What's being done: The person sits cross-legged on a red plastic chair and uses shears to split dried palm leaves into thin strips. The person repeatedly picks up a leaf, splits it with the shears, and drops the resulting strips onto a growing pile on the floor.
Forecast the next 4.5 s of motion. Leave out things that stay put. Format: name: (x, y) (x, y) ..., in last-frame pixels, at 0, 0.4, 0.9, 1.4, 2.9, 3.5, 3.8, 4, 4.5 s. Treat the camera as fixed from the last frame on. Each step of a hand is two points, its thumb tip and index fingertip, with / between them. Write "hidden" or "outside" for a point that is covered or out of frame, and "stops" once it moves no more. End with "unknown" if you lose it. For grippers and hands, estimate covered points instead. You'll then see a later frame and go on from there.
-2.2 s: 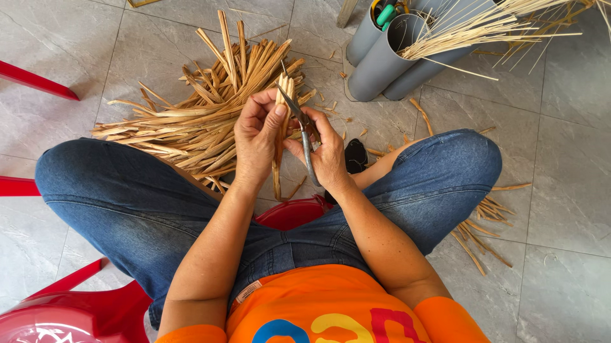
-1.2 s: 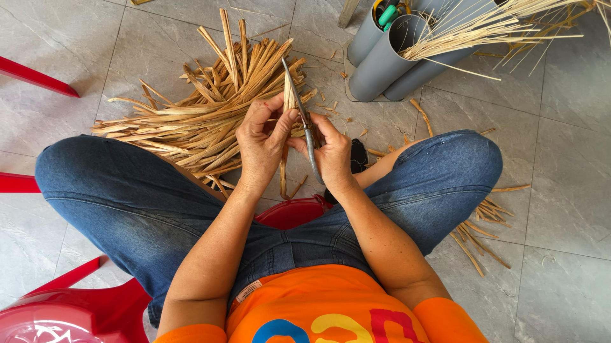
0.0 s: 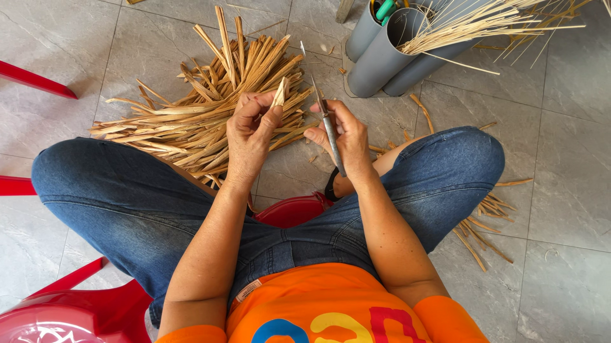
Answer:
metal shears: (323, 107) (300, 117) (299, 119) (298, 119) outside (553, 155) (552, 129) (391, 72) (382, 60)
dried palm leaf strip: (278, 99) (278, 139) (287, 145) (285, 144) outside hidden hidden hidden hidden
left hand: (279, 108)/(281, 95) (281, 107)/(281, 96) (285, 109)/(285, 105) (282, 107)/(282, 104) (289, 134)/(289, 125) (267, 121)/(265, 118) (255, 127)/(252, 125) (262, 115)/(248, 113) (310, 112)/(305, 108)
right hand: (303, 135)/(314, 109) (282, 146)/(297, 111) (280, 146)/(296, 117) (283, 144)/(296, 118) outside (534, 150)/(536, 150) (523, 103)/(508, 99) (361, 87)/(377, 70) (350, 74)/(367, 63)

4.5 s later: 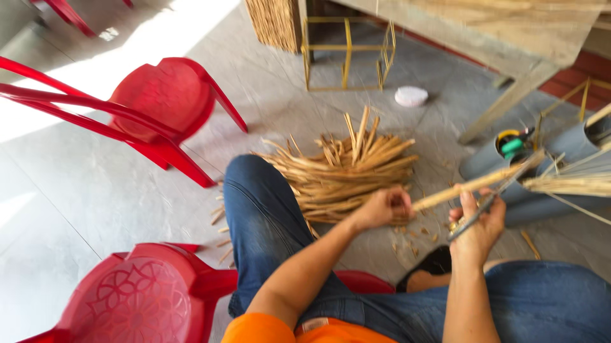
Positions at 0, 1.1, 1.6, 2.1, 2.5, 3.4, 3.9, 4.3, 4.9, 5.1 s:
metal shears: (496, 193) (431, 200) (407, 202) (405, 200) (404, 203) (417, 206) (442, 198) (541, 226) outside outside
dried palm leaf strip: (449, 193) (389, 209) (389, 214) (394, 214) (393, 215) (396, 191) (409, 185) (476, 221) outside hidden
left hand: (415, 210)/(412, 204) (389, 191)/(390, 182) (393, 193)/(393, 175) (397, 197)/(395, 177) (396, 196)/(395, 177) (391, 194)/(399, 182) (404, 195)/(404, 186) (392, 191)/(394, 187) (362, 186)/(364, 183) (356, 185)/(360, 182)
right hand: (463, 193)/(481, 191) (404, 209)/(424, 196) (385, 217)/(408, 199) (384, 218)/(404, 200) (384, 220)/(403, 203) (397, 223)/(415, 202) (415, 211)/(429, 196) (488, 227)/(518, 217) outside outside

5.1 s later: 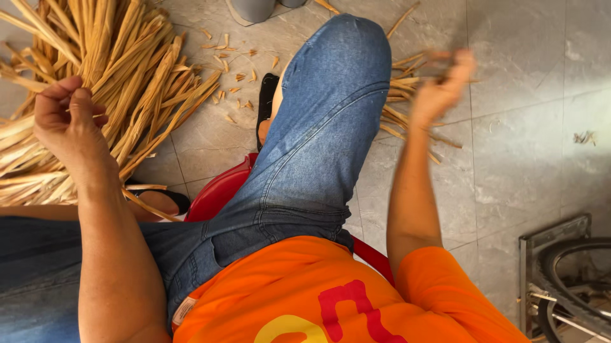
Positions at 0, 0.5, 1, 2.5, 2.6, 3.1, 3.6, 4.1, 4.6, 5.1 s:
metal shears: (453, 65) (499, 55) outside (176, 70) (180, 75) (187, 62) (181, 72) (188, 59) (179, 57) (226, 19)
dried palm leaf strip: hidden hidden (157, 49) (125, 134) (125, 151) (130, 139) (113, 61) (108, 63) (130, 125) (199, 55)
left hand: (81, 92)/(79, 83) (145, 103)/(133, 95) (142, 82)/(142, 82) (105, 77)/(101, 81) (109, 80)/(103, 84) (133, 87)/(126, 74) (118, 81)/(110, 70) (118, 82)/(104, 62) (124, 75)/(114, 61) (124, 83)/(114, 67)
right hand: (442, 73)/(459, 49) (496, 12)/(501, 16) (200, 21)/outside (178, 119)/(171, 65) (181, 120)/(175, 67) (184, 107)/(180, 65) (183, 117)/(180, 70) (188, 100)/(186, 71) (175, 103)/(169, 65) (199, 68)/(200, 34)

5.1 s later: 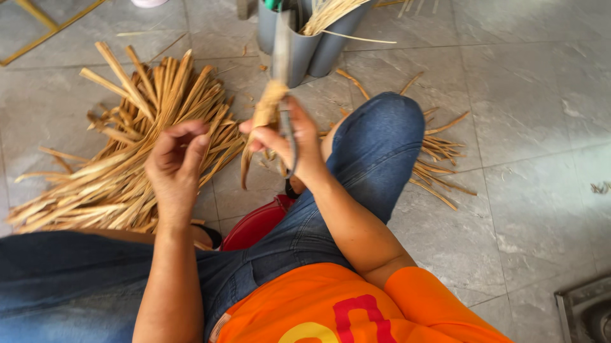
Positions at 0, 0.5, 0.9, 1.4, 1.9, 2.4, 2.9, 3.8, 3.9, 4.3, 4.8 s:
metal shears: (284, 95) (581, 164) (406, 128) (470, 105) (288, 88) (259, 115) (245, 121) (231, 140) stops
dried palm leaf strip: (262, 119) (559, 110) hidden hidden hidden hidden hidden hidden hidden hidden hidden
dried palm leaf strip: hidden hidden hidden hidden (223, 94) (236, 141) (213, 165) (226, 168) (226, 168) (227, 172) (227, 173)
left hand: (205, 137)/(200, 127) (156, 130)/(157, 129) (164, 126)/(160, 120) (177, 158)/(166, 146) (219, 135)/(212, 131) (218, 142)/(219, 126) (190, 136)/(190, 124) (200, 135)/(200, 134) (201, 136)/(200, 135) (196, 134)/(195, 134) (197, 131)/(195, 131)
right hand: (261, 128)/(264, 105) (568, 132)/(601, 127) (400, 135)/(407, 120) (461, 75)/(481, 51) (266, 98)/(276, 88) (239, 138)/(244, 122) (228, 153)/(229, 120) (222, 178)/(221, 128) (223, 177)/(221, 129) (223, 172)/(224, 135) (224, 168)/(227, 135)

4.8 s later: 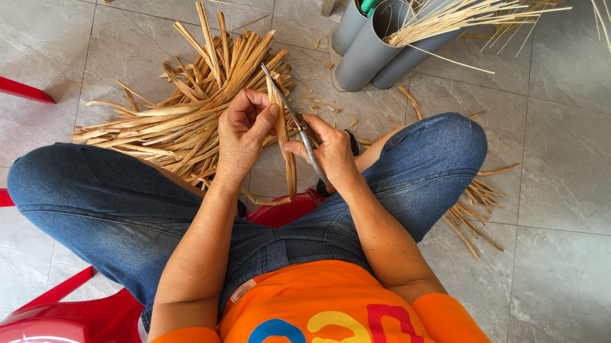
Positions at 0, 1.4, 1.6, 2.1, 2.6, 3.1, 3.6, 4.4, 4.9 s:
metal shears: (298, 122) (300, 121) (301, 121) (303, 123) (372, 101) outside (610, 185) (558, 166) (397, 85)
dried palm leaf strip: (287, 152) (292, 156) (292, 156) (292, 156) (323, 126) (485, 142) hidden hidden hidden
left hand: (274, 107)/(272, 106) (281, 118)/(283, 114) (280, 117)/(282, 114) (281, 118)/(283, 114) (319, 149)/(322, 127) (298, 137)/(301, 130) (264, 119)/(266, 113) (225, 108)/(221, 101) (276, 113)/(273, 110)
right hand: (284, 148)/(295, 118) (283, 152)/(297, 113) (283, 150)/(297, 114) (287, 146)/(298, 124) (338, 115)/(352, 97) outside unknown

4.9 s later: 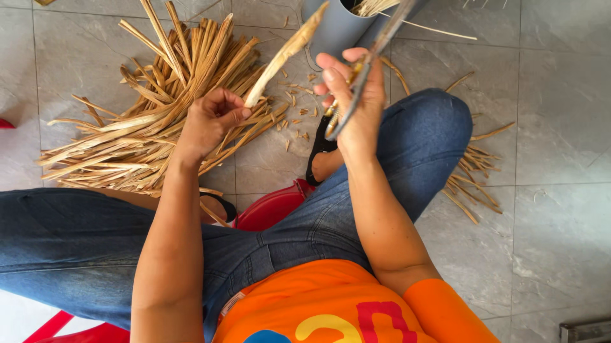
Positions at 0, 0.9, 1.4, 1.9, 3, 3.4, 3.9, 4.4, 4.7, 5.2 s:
metal shears: (366, 67) (328, 85) (290, 104) (286, 111) (277, 115) (279, 116) (277, 115) (287, 98) (308, 97) outside
dried palm leaf strip: (267, 74) (270, 142) (229, 139) (221, 146) (225, 143) (224, 142) (225, 143) (237, 141) (285, 108) (442, 108)
left hand: (244, 110)/(240, 107) (272, 136)/(273, 124) (233, 111)/(236, 110) (228, 113)/(230, 114) (227, 112)/(230, 112) (225, 109)/(228, 111) (227, 111)/(230, 113) (236, 116)/(237, 115) (277, 127)/(278, 112) (257, 125)/(261, 116)
right hand: (332, 67)/(350, 50) (291, 98)/(312, 74) (274, 136)/(279, 97) (276, 143)/(277, 113) (267, 148)/(270, 114) (269, 146)/(269, 117) (267, 147)/(270, 118) (269, 131)/(274, 105) (280, 117)/(289, 91) outside

